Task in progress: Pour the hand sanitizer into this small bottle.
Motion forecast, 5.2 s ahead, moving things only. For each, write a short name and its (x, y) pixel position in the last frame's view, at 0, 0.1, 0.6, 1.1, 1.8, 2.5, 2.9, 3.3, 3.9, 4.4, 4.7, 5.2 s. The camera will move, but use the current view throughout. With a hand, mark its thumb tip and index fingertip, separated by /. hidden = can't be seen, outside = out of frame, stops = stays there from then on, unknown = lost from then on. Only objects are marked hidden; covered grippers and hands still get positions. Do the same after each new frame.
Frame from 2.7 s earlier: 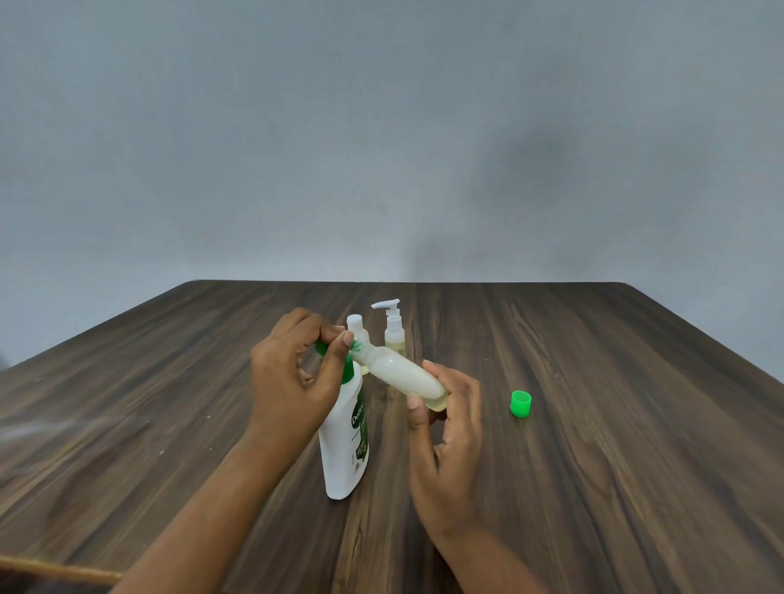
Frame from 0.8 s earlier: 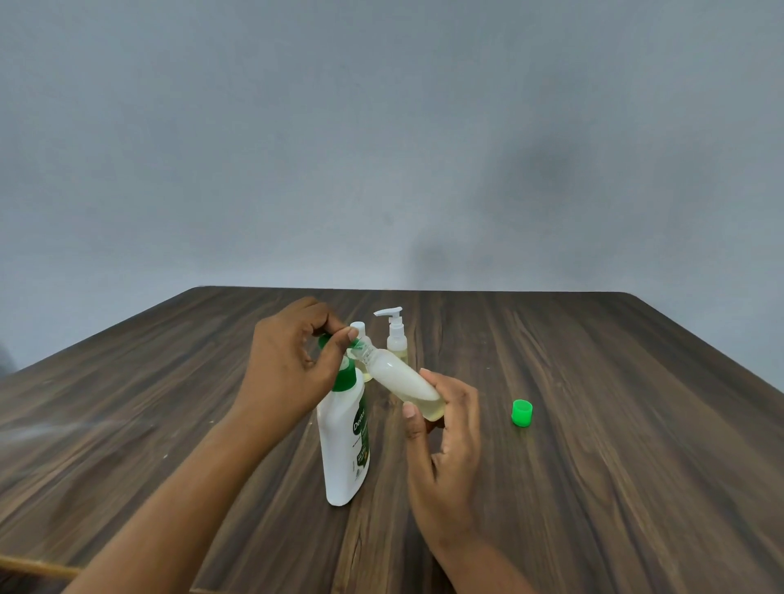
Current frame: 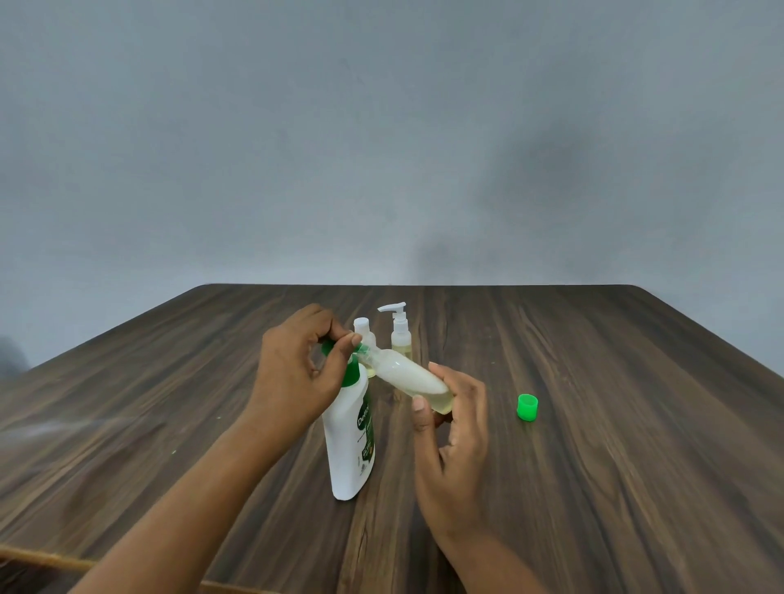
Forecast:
right hand: (423, 395)/(425, 365) (424, 397)/(426, 367) (420, 397)/(425, 367) (421, 396)/(424, 367) (420, 398)/(423, 369) (417, 399)/(419, 370) (419, 397)/(419, 366) (416, 394)/(418, 365) (414, 395)/(415, 367) (406, 403)/(412, 373) (411, 400)/(414, 372) (400, 401)/(406, 375)

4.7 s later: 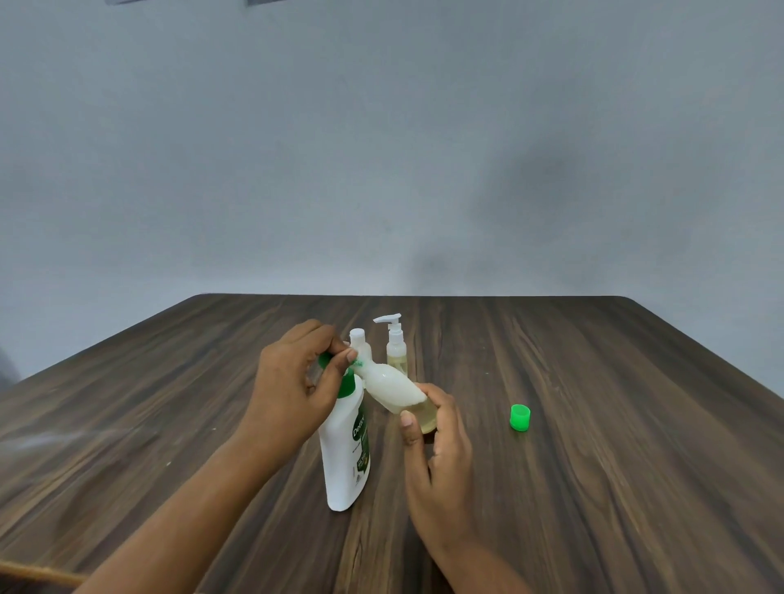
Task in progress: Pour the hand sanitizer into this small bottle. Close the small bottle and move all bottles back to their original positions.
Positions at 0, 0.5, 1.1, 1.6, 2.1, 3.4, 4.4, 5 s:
small clear oval bottle: (397, 392) (392, 392) (391, 396) (424, 398) (480, 428) (473, 421) stops
green screw cap: (519, 418) (519, 418) (519, 418) (519, 418) (519, 418) (479, 380) (479, 387) (480, 388)
left hand: (351, 346)/(340, 364) (353, 341)/(344, 356) (353, 333)/(353, 343) (405, 431)/(422, 420) (498, 443)/(489, 420) (488, 429)/(484, 406) stops
right hand: (406, 410)/(409, 382) (396, 411)/(401, 385) (397, 417)/(392, 386) (416, 420)/(418, 405) (484, 460)/(474, 433) (481, 388)/(478, 366) (478, 396)/(496, 354) (477, 393)/(488, 352)

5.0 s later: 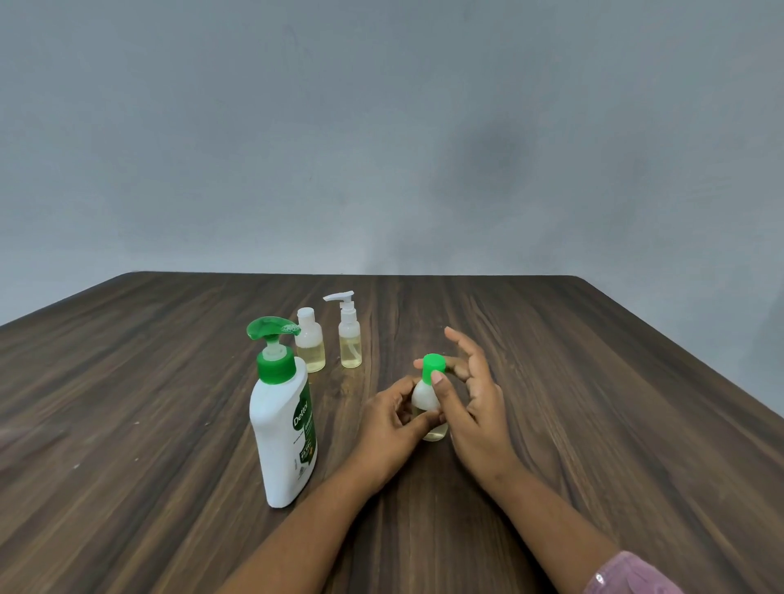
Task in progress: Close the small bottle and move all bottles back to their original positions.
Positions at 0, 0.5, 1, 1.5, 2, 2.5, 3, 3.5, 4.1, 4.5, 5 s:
white Dettol pump bottle: (283, 426) (283, 426) (283, 426) (283, 426) (283, 426) (283, 426) (283, 426) (282, 416) (342, 421) (437, 405) (461, 347)
small clear oval bottle: (428, 402) (434, 405) (429, 403) (432, 405) (412, 388) (384, 364) (379, 359) stops
green screw cap: (434, 367) (439, 372) (437, 371) (433, 372) (413, 354) (384, 332) (377, 328) stops
left hand: (445, 409)/(438, 390) (439, 413)/(438, 401) (443, 410)/(445, 392) (441, 412)/(441, 390) (413, 416)/(413, 359) (392, 408)/(365, 355) (389, 432)/(395, 399) (315, 447)/(245, 414) (337, 450)/(326, 408) (428, 426)/(414, 395) (447, 365)/(436, 344)
right hand: (430, 373)/(443, 329) (408, 376)/(451, 345) (419, 378)/(440, 345) (412, 384)/(441, 345) (416, 398)/(412, 376) (395, 382)/(389, 357) (375, 402)/(370, 390) (310, 435)/(318, 387) (352, 446)/(362, 412) (439, 431)/(451, 401) (464, 376)/(474, 351)

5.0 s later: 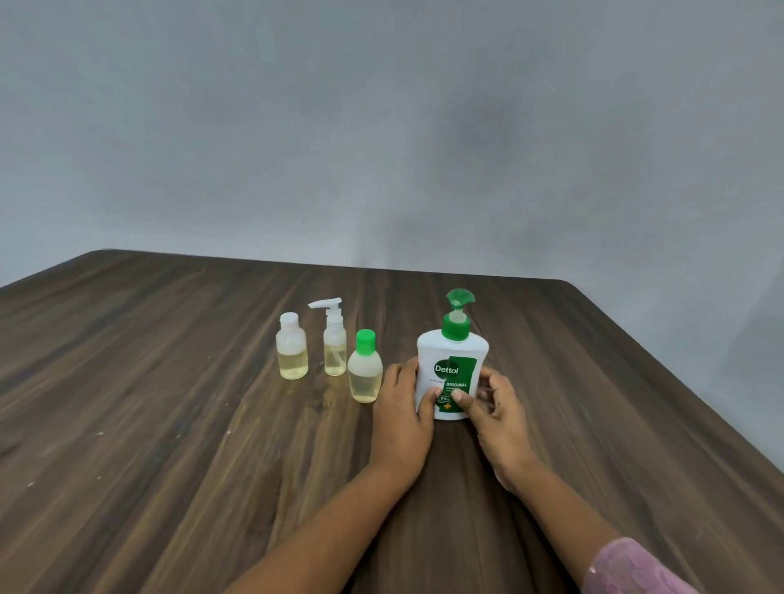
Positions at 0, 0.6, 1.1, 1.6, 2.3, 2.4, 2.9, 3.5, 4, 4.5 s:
white Dettol pump bottle: (451, 367) (449, 342) (439, 303) (398, 263) (369, 242) stops
left hand: (435, 384)/(424, 358) (429, 375)/(423, 351) (421, 337)/(411, 319) (386, 294)/(384, 280) (365, 266)/(352, 261) (363, 265)/(350, 260) (359, 268)/(345, 262) (332, 271)/(336, 258) (336, 404)/(350, 337) (361, 395)/(363, 355)
right hand: (451, 392)/(463, 368) (451, 379)/(459, 366) (447, 343)/(449, 328) (406, 294)/(408, 288) (379, 275)/(385, 268) (378, 275)/(382, 268) (374, 272)/(380, 268) (387, 329)/(385, 308) (409, 405)/(394, 369) (373, 369)/(369, 344)

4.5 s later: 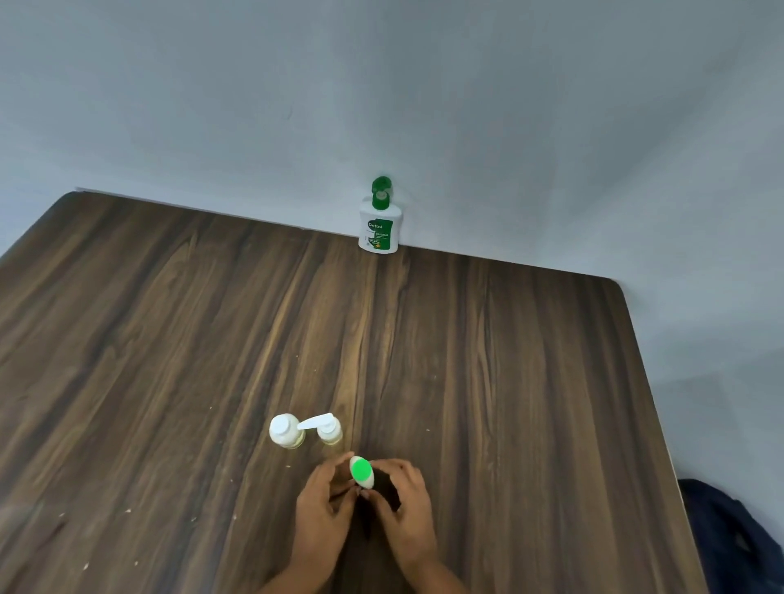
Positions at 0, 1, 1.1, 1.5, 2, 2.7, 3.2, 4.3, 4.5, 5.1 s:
small clear oval bottle: (363, 475) (421, 325) (423, 308) (427, 264) (430, 246) stops
green screw cap: (361, 469) (426, 310) (428, 292) (432, 248) (434, 231) stops
small clear bottle with white pump: (328, 429) (328, 429) (328, 429) (328, 429) (328, 429) (328, 429) (328, 429) (355, 408) (392, 373) (465, 281)
left hand: (351, 495)/(355, 459) (414, 348)/(413, 320) (418, 333)/(416, 302) (421, 302)/(414, 258) (421, 288)/(415, 244) (410, 310)/(401, 269) (332, 346)/(350, 325) (354, 458)/(353, 405) (382, 423)/(389, 373) (449, 321)/(455, 281)
right hand: (362, 489)/(361, 464) (427, 339)/(427, 319) (428, 323)/(430, 303) (428, 277)/(434, 261) (430, 261)/(444, 243) (433, 287)/(447, 275) (390, 404)/(396, 387) (356, 419)/(358, 399) (391, 385)/(399, 367) (462, 298)/(472, 283)

